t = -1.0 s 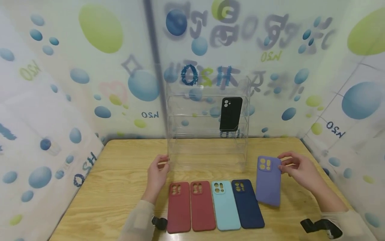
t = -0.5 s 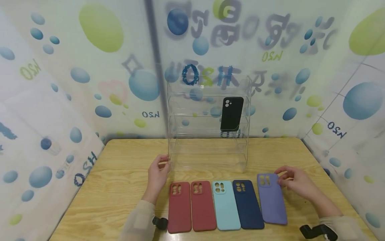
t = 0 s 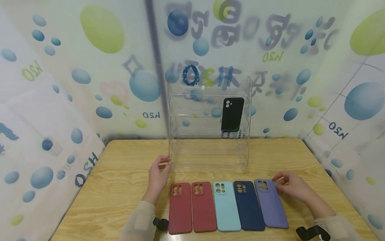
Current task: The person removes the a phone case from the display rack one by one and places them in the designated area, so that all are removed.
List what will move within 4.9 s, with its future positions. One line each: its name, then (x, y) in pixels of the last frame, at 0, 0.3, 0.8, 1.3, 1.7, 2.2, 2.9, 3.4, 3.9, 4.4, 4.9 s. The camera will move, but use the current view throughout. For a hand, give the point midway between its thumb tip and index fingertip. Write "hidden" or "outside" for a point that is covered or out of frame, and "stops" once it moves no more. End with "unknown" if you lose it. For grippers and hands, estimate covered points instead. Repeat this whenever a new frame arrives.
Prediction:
right hand: (272, 184) (271, 183) (264, 173) (252, 141) (240, 123) (239, 108) (236, 104) (237, 107) (238, 109) (237, 108) (248, 105)

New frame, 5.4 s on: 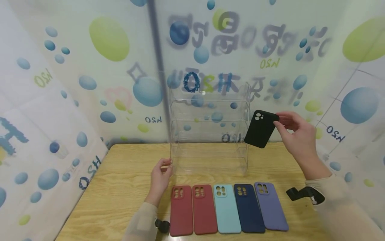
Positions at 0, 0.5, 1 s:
black phone case: (261, 129) (282, 154) (294, 187)
right hand: (272, 118) (292, 141) (296, 169)

